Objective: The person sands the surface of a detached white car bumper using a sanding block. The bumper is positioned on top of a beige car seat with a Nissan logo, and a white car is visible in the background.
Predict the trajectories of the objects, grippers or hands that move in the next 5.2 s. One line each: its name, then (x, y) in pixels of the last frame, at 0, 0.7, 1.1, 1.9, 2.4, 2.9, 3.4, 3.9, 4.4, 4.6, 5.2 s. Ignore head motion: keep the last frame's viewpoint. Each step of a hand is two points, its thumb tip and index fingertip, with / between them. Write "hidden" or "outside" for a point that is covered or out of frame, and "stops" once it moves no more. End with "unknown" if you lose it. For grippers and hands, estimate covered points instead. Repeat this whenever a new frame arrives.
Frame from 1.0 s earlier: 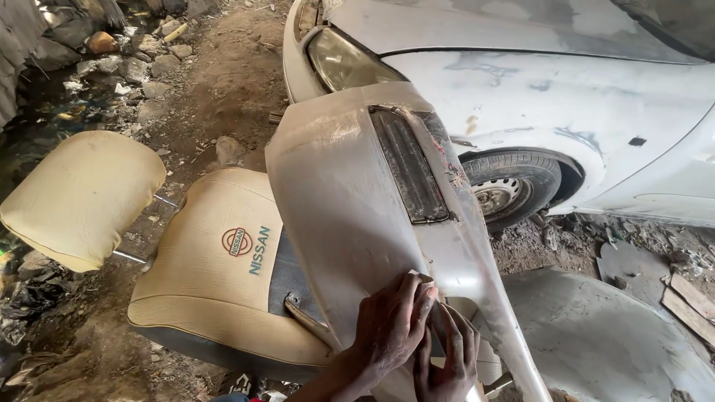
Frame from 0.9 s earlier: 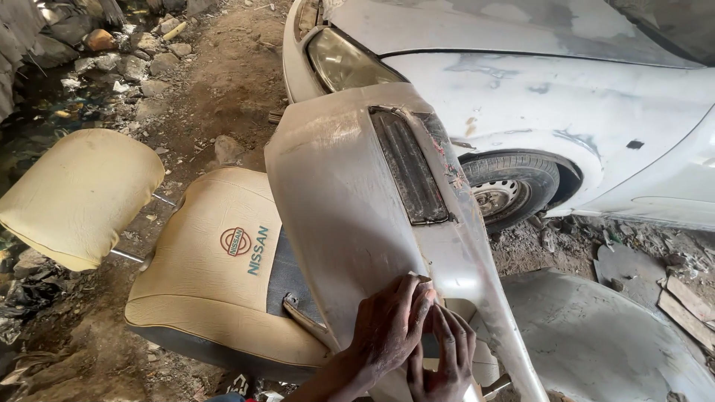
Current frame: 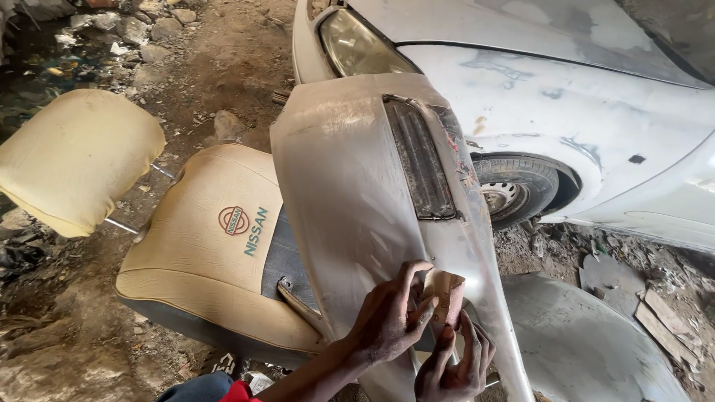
folded piece of sandpaper: (444, 296) (449, 299) (456, 307) (429, 277) (420, 262) (425, 241) (425, 245) (437, 265) (419, 246) (427, 254) (417, 220)
left hand: (436, 300)/(431, 271) (440, 304)/(446, 278) (454, 330)/(455, 300) (396, 313)/(386, 248) (402, 300)/(387, 252) stops
right hand: (453, 328)/(465, 315) (418, 331)/(441, 304) (458, 334)/(468, 310) (420, 299)/(429, 272) (409, 276)/(429, 252) (413, 260)/(425, 232) (424, 263)/(426, 235) (443, 273)/(441, 252) (420, 271)/(424, 241) (429, 270)/(426, 242) (424, 238)/(418, 215)

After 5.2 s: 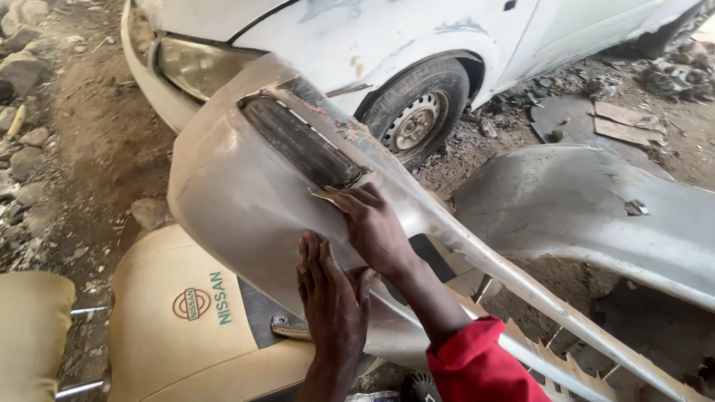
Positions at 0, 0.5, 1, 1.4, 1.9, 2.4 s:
folded piece of sandpaper: (327, 198) (383, 227) (329, 205) (339, 230) (347, 242) (372, 261)
left hand: (368, 268)/(325, 239) (370, 269)/(323, 240) (362, 274)/(326, 240) (364, 271)/(327, 241) (340, 274)/(326, 242) (326, 263)/(329, 247)
right hand: (345, 209)/(325, 193) (393, 232)/(372, 216) (342, 220)/(331, 199) (348, 250)/(346, 217) (347, 269)/(357, 225) (386, 279)/(381, 247)

